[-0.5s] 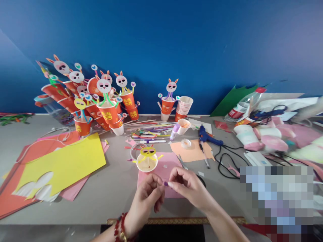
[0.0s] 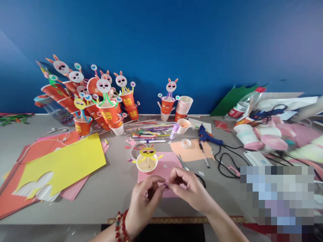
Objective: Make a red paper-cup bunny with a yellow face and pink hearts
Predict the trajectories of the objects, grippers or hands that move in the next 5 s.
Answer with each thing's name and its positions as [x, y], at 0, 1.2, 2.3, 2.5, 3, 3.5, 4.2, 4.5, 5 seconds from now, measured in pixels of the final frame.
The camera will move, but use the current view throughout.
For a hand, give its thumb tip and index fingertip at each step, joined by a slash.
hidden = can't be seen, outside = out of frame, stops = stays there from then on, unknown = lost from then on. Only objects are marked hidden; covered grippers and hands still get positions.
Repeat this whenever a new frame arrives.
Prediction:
small round paper cutout with pink heart: [167, 184] [167, 164] [166, 148] stops
left hand: [163, 186]/[165, 183] [143, 172]/[137, 147] [151, 167]/[150, 153] [151, 167]/[150, 153] [152, 167]/[152, 153] stops
right hand: [170, 184]/[173, 188] [172, 162]/[173, 166] [169, 146]/[171, 150] [168, 146]/[170, 151] [165, 147]/[169, 152] stops

